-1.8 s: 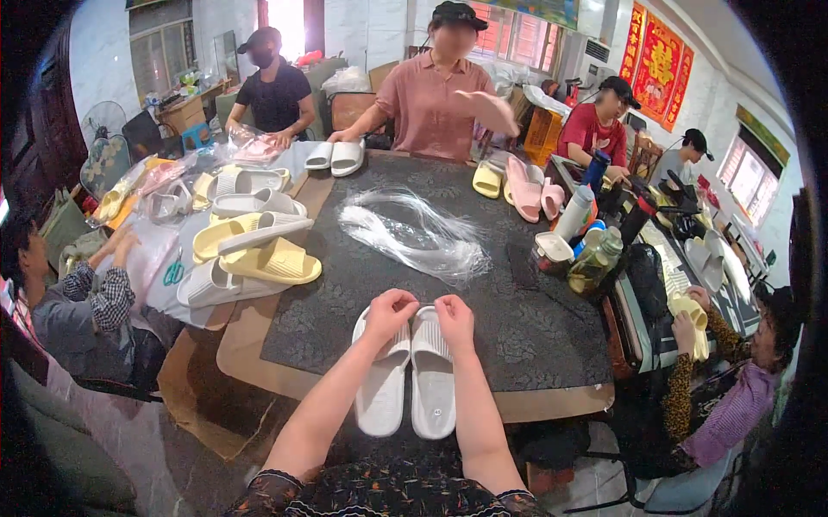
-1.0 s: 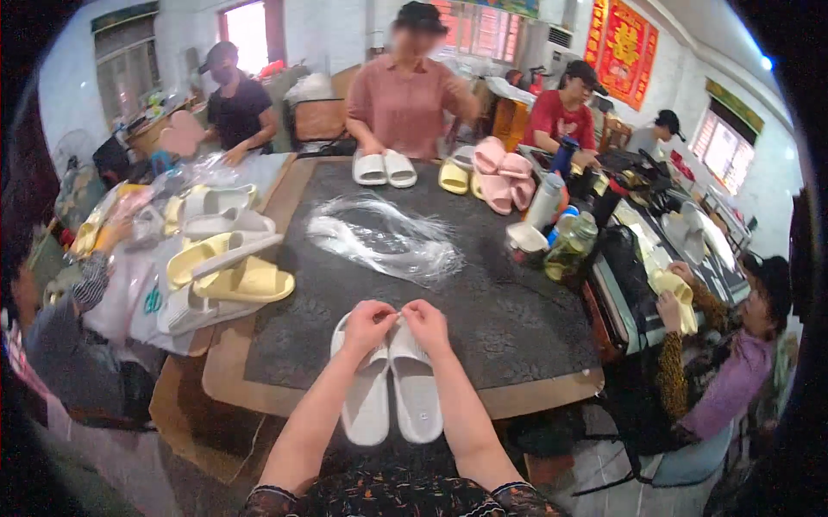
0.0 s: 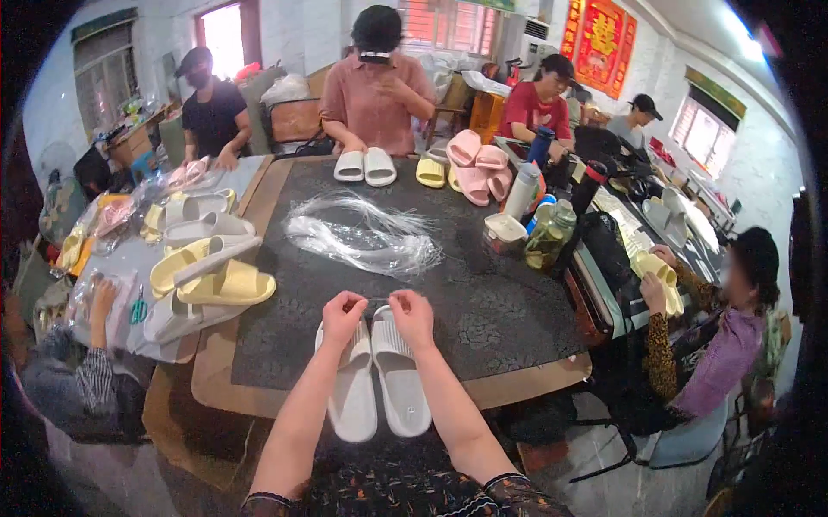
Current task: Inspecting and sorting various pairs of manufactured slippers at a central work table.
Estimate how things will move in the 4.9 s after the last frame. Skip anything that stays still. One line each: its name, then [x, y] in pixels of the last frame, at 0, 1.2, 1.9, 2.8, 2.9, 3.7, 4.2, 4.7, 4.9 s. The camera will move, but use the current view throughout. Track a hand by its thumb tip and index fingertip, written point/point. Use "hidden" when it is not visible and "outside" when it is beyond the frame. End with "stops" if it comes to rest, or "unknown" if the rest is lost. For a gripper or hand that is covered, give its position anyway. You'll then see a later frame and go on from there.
light grey slipper: [351, 384] [352, 370] [455, 347] [509, 328] stops
light grey slipper: [400, 374] [403, 362] [503, 345] [547, 332] stops
light grey slipper: [217, 256] [219, 242] [373, 322] [364, 354] [363, 367] [352, 400] stops
light grey slipper: [207, 230] [207, 230] [363, 352] [398, 407] [398, 410] [409, 379] stops
left hand: [367, 302]/[366, 302] [209, 268]/[199, 265] [296, 375]/[297, 358] [348, 352]/[346, 322] [345, 360]/[349, 333] [326, 446]/[314, 443] [328, 435]/[313, 446] [333, 429]/[328, 436] [333, 433]/[320, 445]
right hand: [395, 298]/[398, 297] [372, 361]/[394, 363] [477, 343]/[492, 344] [439, 367]/[450, 345] [432, 358]/[441, 340] [409, 314]/[413, 309] stops

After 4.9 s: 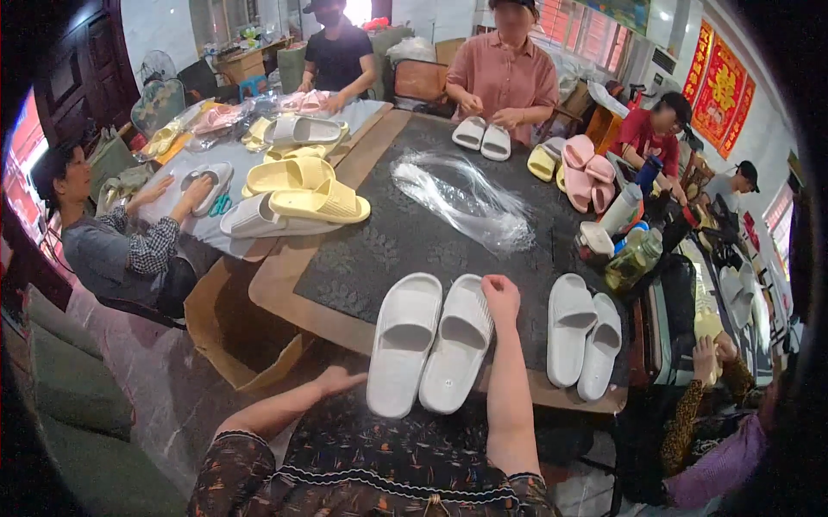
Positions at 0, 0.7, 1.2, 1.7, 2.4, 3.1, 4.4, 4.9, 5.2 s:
left hand: [365, 377]/[346, 385] [368, 366]/[372, 344] [487, 271]/[480, 256] [468, 263]/[466, 263] [468, 264]/[468, 265] [468, 261]/[467, 263] [471, 268]/[469, 269] stops
right hand: [484, 281]/[487, 279] [452, 287]/[467, 288] [485, 269]/[480, 270] [477, 274]/[475, 275] stops

